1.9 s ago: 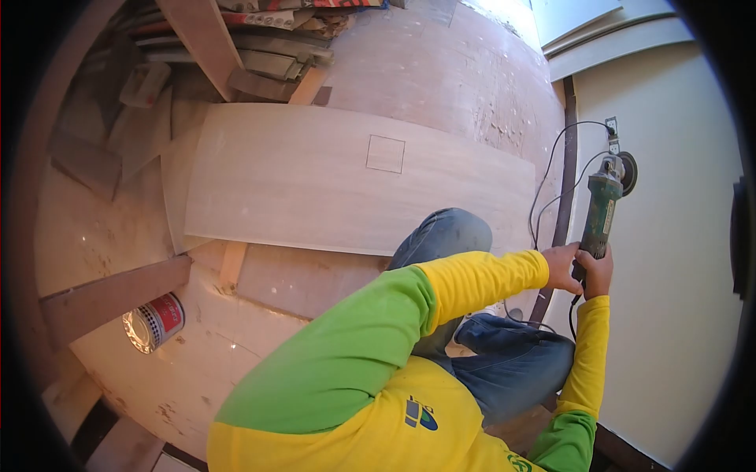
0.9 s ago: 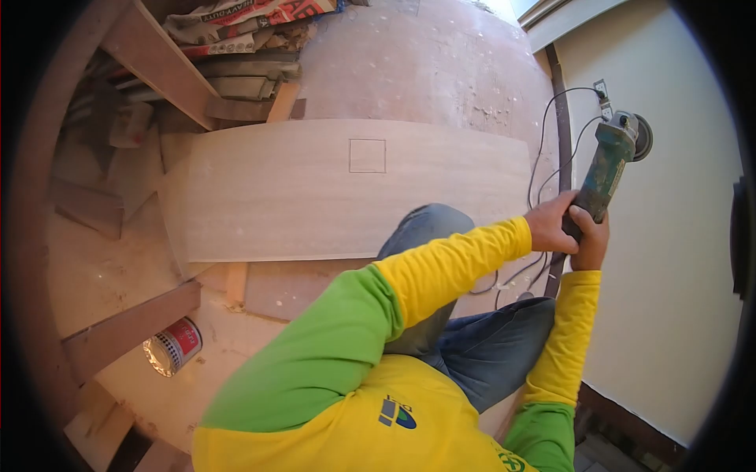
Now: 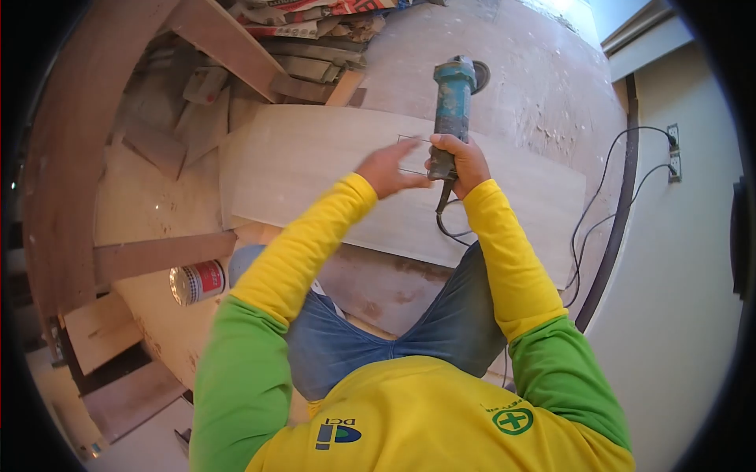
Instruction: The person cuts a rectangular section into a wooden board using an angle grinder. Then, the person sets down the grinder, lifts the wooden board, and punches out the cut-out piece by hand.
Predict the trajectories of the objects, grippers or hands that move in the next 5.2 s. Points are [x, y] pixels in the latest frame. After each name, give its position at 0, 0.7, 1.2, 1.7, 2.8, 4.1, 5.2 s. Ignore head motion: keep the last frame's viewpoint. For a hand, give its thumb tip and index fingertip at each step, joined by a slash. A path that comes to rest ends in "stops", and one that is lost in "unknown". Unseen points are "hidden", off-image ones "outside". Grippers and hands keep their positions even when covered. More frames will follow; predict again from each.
teal angle grinder: [452, 114] [388, 151] [372, 176] [366, 182] [368, 180] [368, 176] [370, 168]
black power cord: [446, 230] [447, 255] [449, 263] stops
left hand: [423, 179]/[412, 133] [322, 179]/[317, 138] stops
right hand: [440, 133]/[437, 134] [362, 182]/[393, 178] [353, 205]/[378, 200] [350, 211]/[377, 204] [351, 207]/[376, 202] [349, 204]/[375, 200] [351, 196]/[375, 193]

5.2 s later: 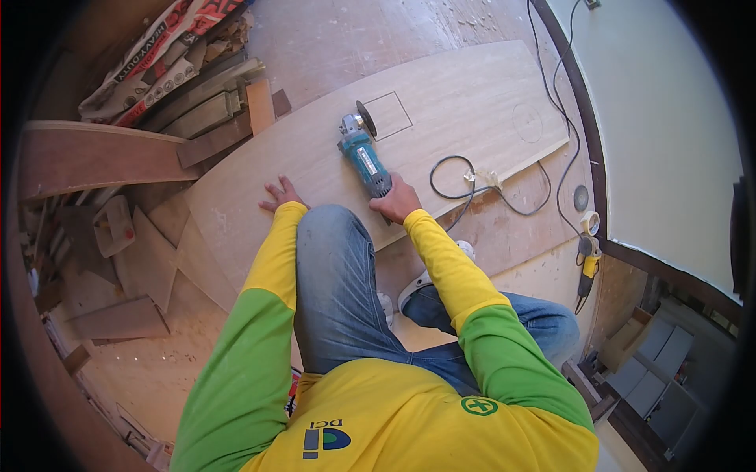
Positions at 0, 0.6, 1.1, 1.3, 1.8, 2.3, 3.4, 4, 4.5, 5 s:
teal angle grinder: [365, 158] [364, 159] [367, 166] [367, 166] [398, 155] [606, 174] [577, 180] [568, 216] [556, 226] [561, 231]
black power cord: [486, 189] [486, 189] [486, 189] [486, 189] [494, 192] [499, 244] [511, 283] [530, 248] [530, 239] [530, 239]
right hand: [373, 198]/[387, 178] [374, 201]/[388, 180] [376, 206]/[390, 186] [376, 207]/[390, 186] [406, 207]/[423, 174] [581, 250]/[597, 217] [578, 233]/[577, 212] [570, 247]/[584, 234] [551, 252]/[572, 241] [556, 253]/[577, 245]

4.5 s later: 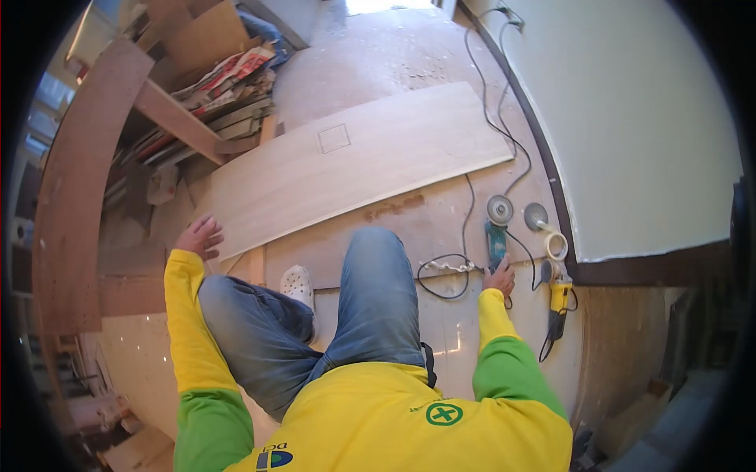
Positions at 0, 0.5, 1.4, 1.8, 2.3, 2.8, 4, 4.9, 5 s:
long pale board with square cut: [346, 165] [346, 165] [346, 165] [346, 165] [346, 165] [346, 165] [346, 165] [346, 165] [365, 165]
left hand: [210, 216]/[211, 212] [227, 195]/[226, 195] [324, 173]/[318, 166] [322, 245]/[312, 230] [328, 253]/[313, 239] [330, 251]/[313, 236] [302, 199]/[298, 205] [303, 121]/[293, 129] [302, 120]/[291, 127]
right hand: [486, 266]/[509, 250] [480, 256]/[508, 247] [374, 210]/[386, 202] [349, 222]/[360, 214] [362, 244]/[372, 237] [372, 242]/[382, 235] [376, 241]/[387, 234] [363, 227]/[376, 227] [367, 231]/[379, 232]

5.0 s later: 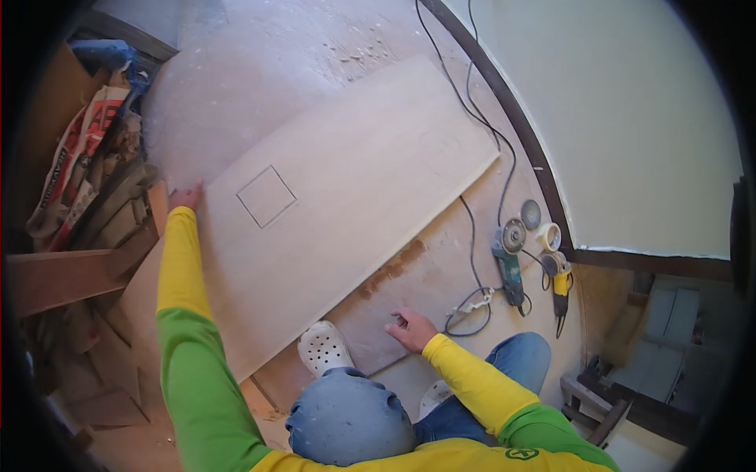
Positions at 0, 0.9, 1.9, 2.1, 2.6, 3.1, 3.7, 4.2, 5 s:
long pale board with square cut: [317, 211] [295, 303] [287, 365] [297, 358] [219, 310] [141, 262] [141, 229] [146, 227] [296, 222]
left hand: [203, 177]/[189, 190] [172, 307]/[165, 327] outside/[166, 467] [159, 464]/[166, 453] [90, 406]/[87, 392] [63, 388]/[59, 375] [59, 355]/[56, 342] [60, 348]/[58, 336] [180, 398]/[211, 347]
right hand: [388, 326]/[394, 312] [409, 366]/[406, 348] [444, 333]/[470, 296] [443, 323]/[473, 290] [397, 217]/[428, 184] [294, 83]/[314, 62] [279, 73]/[299, 54] [273, 77]/[288, 61] [361, 244]/[389, 211]

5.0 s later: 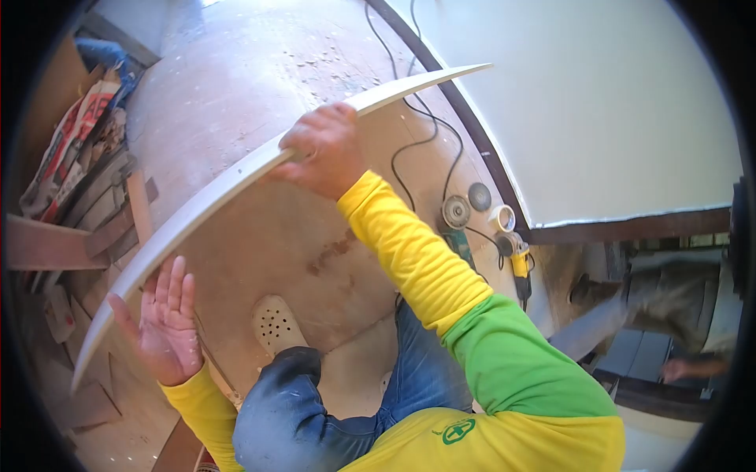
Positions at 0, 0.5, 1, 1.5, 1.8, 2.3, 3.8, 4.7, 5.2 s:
long pale board with square cut: [236, 177] [290, 197] [298, 207] [292, 205] [291, 212] [295, 215] [270, 227] stops
black power cord: [402, 189] [402, 189] [414, 228] [547, 197] [548, 208] [512, 216] [497, 243] stops
left hand: [119, 293]/[152, 254] [201, 319]/[226, 311] [236, 324]/[255, 317] [241, 325]/[259, 320] [250, 323]/[265, 320] [261, 317]/[272, 320] [265, 316]/[274, 316] [265, 329]/[260, 331] [305, 373]/[294, 353]
right hand: [271, 173]/[291, 145] [410, 218]/[414, 213] [416, 233]/[421, 229] [564, 220]/[561, 218] [565, 233]/[562, 229] [495, 242]/[500, 242] [454, 256]/[471, 254] stops

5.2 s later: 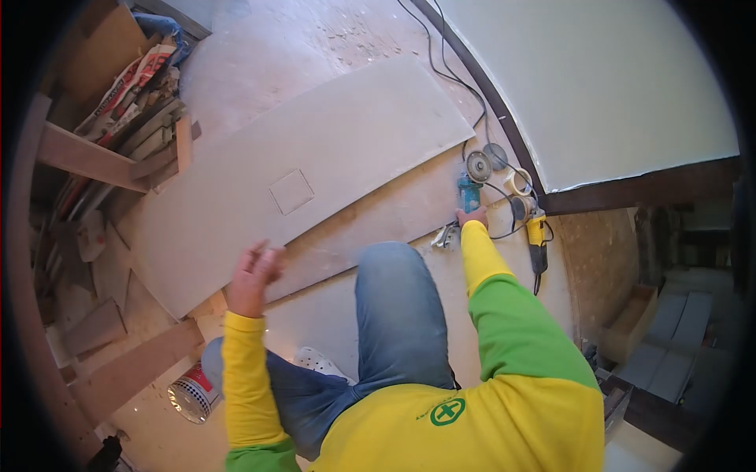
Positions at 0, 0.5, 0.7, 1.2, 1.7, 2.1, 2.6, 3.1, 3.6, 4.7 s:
teal angle grinder: [470, 191] [469, 200] [469, 200] [469, 200] [469, 200] [469, 200] [469, 194] [388, 213] [353, 219] [320, 183]
long pale board with square cut: [293, 169] [293, 169] [293, 169] [293, 169] [305, 168] [305, 169] [281, 179] stops
black power cord: [502, 195] [504, 199] [515, 206] [503, 193] [517, 195] [529, 208] [496, 196] [383, 287] [461, 279] [319, 271]
left hand: [270, 248]/[271, 237] [360, 225]/[362, 221] [365, 216]/[369, 213] [324, 207]/[332, 218] [312, 211]/[319, 214] [312, 213]/[319, 216] [322, 223]/[325, 223] [379, 230]/[377, 215] [354, 209]/[356, 200] [320, 252]/[305, 201]
right hand: [458, 206]/[481, 207] [476, 229]/[495, 221] [523, 227]/[536, 228] [503, 197]/[517, 191] [514, 196]/[518, 201] [545, 214]/[551, 221] [457, 207]/[479, 203] [386, 238]/[392, 221] [465, 254]/[483, 242] [309, 198]/[309, 202]

